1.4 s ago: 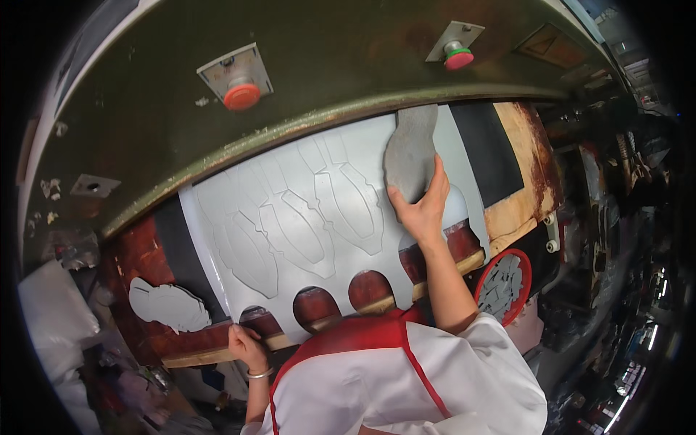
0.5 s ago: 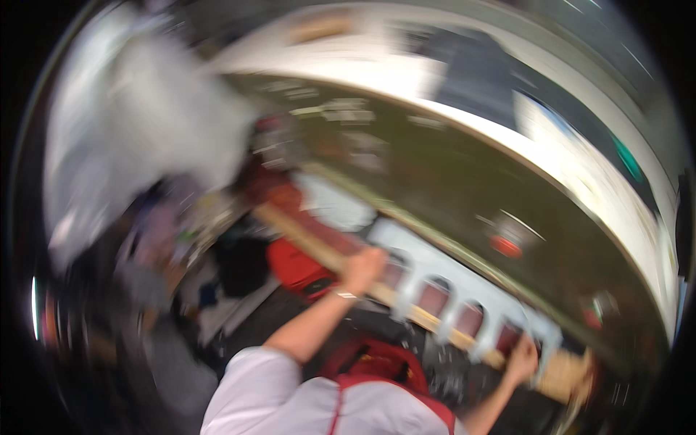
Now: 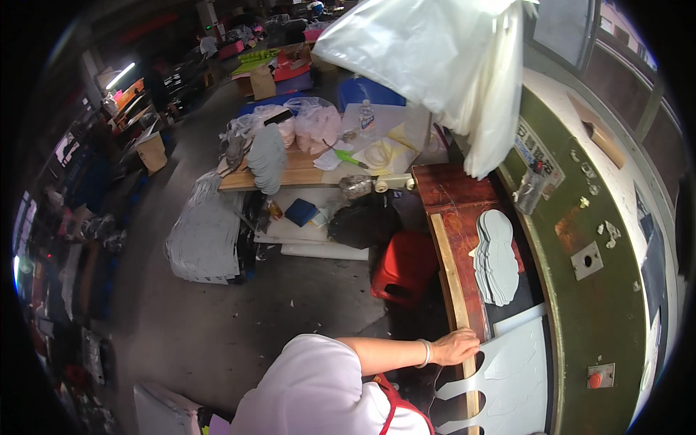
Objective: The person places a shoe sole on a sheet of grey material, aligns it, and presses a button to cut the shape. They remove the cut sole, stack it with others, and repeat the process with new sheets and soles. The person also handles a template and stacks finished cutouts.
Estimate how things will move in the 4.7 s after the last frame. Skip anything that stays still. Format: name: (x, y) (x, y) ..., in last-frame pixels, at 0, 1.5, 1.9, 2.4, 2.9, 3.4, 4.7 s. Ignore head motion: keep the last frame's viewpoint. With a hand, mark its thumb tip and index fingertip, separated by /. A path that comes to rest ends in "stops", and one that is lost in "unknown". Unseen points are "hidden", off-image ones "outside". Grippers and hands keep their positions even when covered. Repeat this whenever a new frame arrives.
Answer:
grey sheet with cut-out holes: (509, 381) (462, 428) (467, 433) (453, 432) (452, 423) (445, 428) (439, 426)
bunch of grey shoe-shaped cutouts: hidden outside outside (572, 412) outside (576, 377) (515, 388)
red-brown wooden sliding press table: (478, 294) (399, 396) stops
left hand: (477, 352)/(471, 348) outside outside (575, 410)/(581, 406) outside (590, 385)/(594, 374) (509, 399)/(521, 418)

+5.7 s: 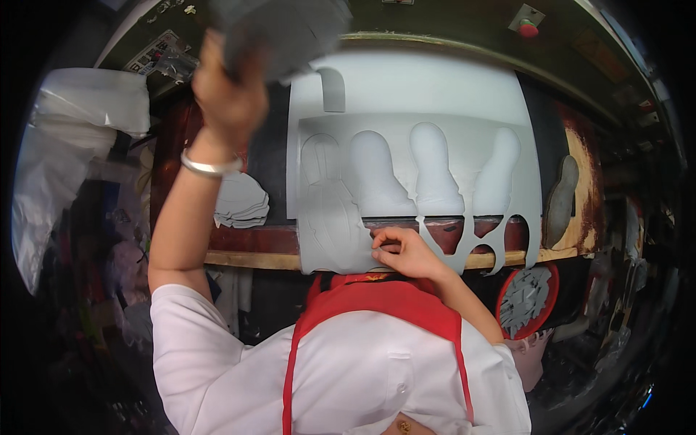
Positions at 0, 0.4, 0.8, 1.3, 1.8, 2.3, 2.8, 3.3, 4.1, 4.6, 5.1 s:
grey sheet with cut-out holes: (413, 190) (413, 189) (423, 192) (428, 184) (440, 182) (400, 175) (463, 225) (443, 352) (228, 372) stops
bunch of grey shoe-shaped cutouts: (283, 33) (328, 201) (208, 99) (117, 116) (231, 187) hidden hidden hidden hidden hidden hidden
left hand: (253, 56)/(247, 34) (316, 238)/(338, 234) (189, 108)/(183, 91) (117, 138)/(105, 134) (241, 211)/(247, 192) (292, 217)/(279, 197) (464, 196)/(461, 187) (504, 398)/(512, 390) outside (438, 401)/(439, 397) (442, 402)/(442, 394)
right hand: (375, 253)/(375, 248) (376, 243)/(380, 246) (403, 236)/(404, 235) (435, 226)/(434, 223) (464, 226)/(464, 221) (522, 224)/(537, 221) (505, 352)/(513, 345) (384, 431)/(383, 427) (236, 364)/(231, 359) (331, 386)/(328, 383) (357, 411)/(352, 406)

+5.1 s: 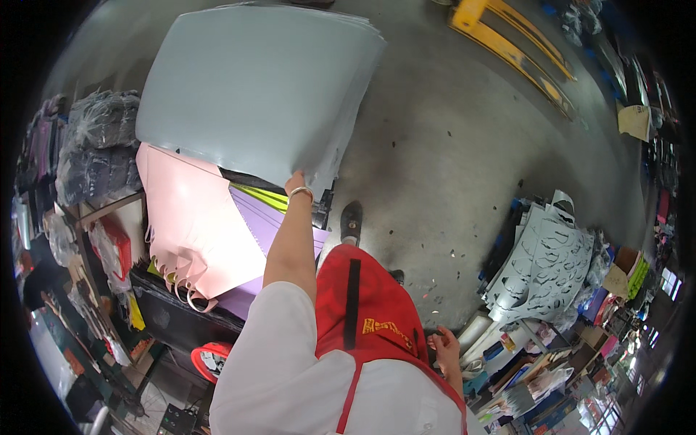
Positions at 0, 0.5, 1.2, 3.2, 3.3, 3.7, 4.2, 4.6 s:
plain grey sheet: (259, 92) (259, 87) (231, 220) outside outside outside outside outside
left hand: (300, 169)/(300, 176) (291, 152)/(292, 157) (214, 347)/(216, 347) outside outside outside outside outside
right hand: (433, 336)/(436, 327) (435, 336)/(437, 328) (453, 265)/(454, 255) outside outside outside outside outside

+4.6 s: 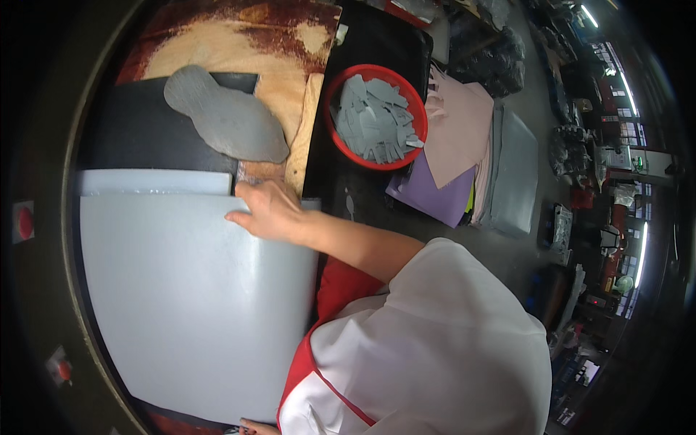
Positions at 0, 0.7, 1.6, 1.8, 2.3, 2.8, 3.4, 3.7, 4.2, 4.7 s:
sole-shaped metal cutting die: (226, 116) (226, 116) (177, 146) (145, 251) (160, 390) (118, 376) (118, 376) (118, 376) (142, 386) (131, 356)
plain grey sheet: (194, 304) (158, 320) (166, 353) (160, 360) (146, 362) (101, 362) stops
red-brown wooden sliding press table: (245, 179) (245, 179) (245, 179) (245, 179) (245, 179) (196, 325) (143, 330) (166, 316) (209, 373) (216, 373)
left hand: (220, 417)/(219, 422) (211, 392)/(212, 399) (200, 384)/(194, 393) (200, 379)/(193, 390) (198, 384)/(189, 392) (186, 388)/(176, 392) (155, 381)/(153, 380) (167, 379)/(167, 379) (185, 394)/(174, 397) (194, 393)/(181, 395)
right hand: (232, 215)/(243, 198) (203, 169)/(206, 150) (215, 160)/(200, 103) (201, 246)/(168, 197) (197, 383)/(161, 379) (35, 228)/(34, 169) (87, 263)/(74, 234) (147, 269)/(149, 265) (182, 379)/(143, 377) (178, 342)/(133, 336)

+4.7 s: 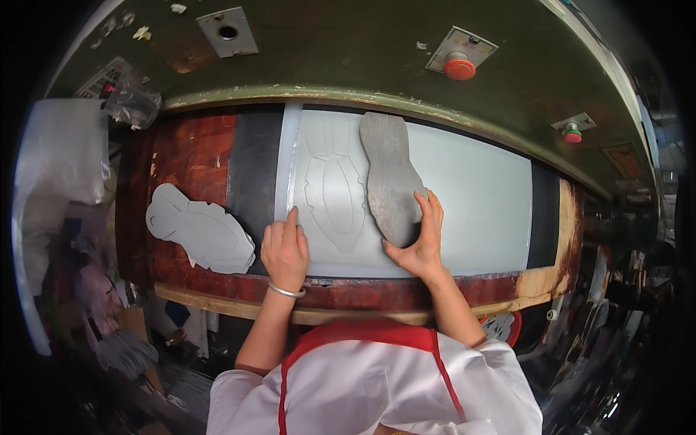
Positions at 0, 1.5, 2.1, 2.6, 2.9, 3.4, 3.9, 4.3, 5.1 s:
sole-shaped metal cutting die: (391, 177) (406, 150) (446, 192) (466, 141) (466, 141) (466, 141) (440, 170) (478, 206) (473, 169)
red-brown wooden sliding press table: (370, 289) (468, 231) (388, 293) (405, 236) (412, 189) (418, 188) (403, 269) (391, 303) (419, 207)
left hand: (297, 229)/(294, 209) (290, 206)/(283, 201) (291, 240)/(286, 220) (294, 197)/(293, 174) (322, 190)/(323, 179) (317, 180)/(318, 176) (311, 225)/(314, 215) (312, 244)/(319, 233) (321, 200)/(321, 190)
right hand: (390, 240)/(417, 194) (417, 189)/(437, 168) (435, 245)/(466, 208) (490, 157)/(544, 147) (548, 125)/(581, 147) (464, 204)/(465, 201) (431, 211)/(464, 180) (480, 257)/(503, 231) (550, 116)/(587, 134)

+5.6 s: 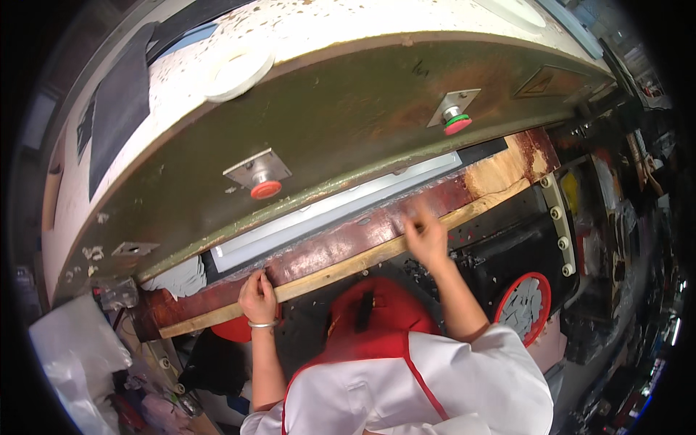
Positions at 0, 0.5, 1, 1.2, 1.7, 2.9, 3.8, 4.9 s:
sole-shaped metal cutting die: (408, 183) (408, 183) (416, 240) (431, 257) (439, 197) (421, 159) (439, 235) (520, 274)
plain grey sheet: (337, 207) (337, 207) (355, 262) (356, 267) (343, 253) (334, 212) (391, 276) (391, 306)
red-brown wooden sliding press table: (353, 239) (355, 305) (380, 356) (380, 356) (376, 327) (419, 227) (490, 263) (490, 263)
left hand: (262, 275)/(262, 272) (258, 314)/(250, 308) (268, 352)/(263, 353) (271, 366)/(267, 368) (260, 346)/(249, 339) (223, 276)/(221, 277) (271, 337)/(266, 332) (451, 315)/(470, 297)
right hand: (405, 209)/(422, 190) (426, 232)/(439, 205) (423, 298)/(440, 273) (441, 320)/(462, 283) (443, 233)/(476, 205) (389, 243)/(402, 219) (432, 274)/(449, 229) (469, 298)/(460, 281)

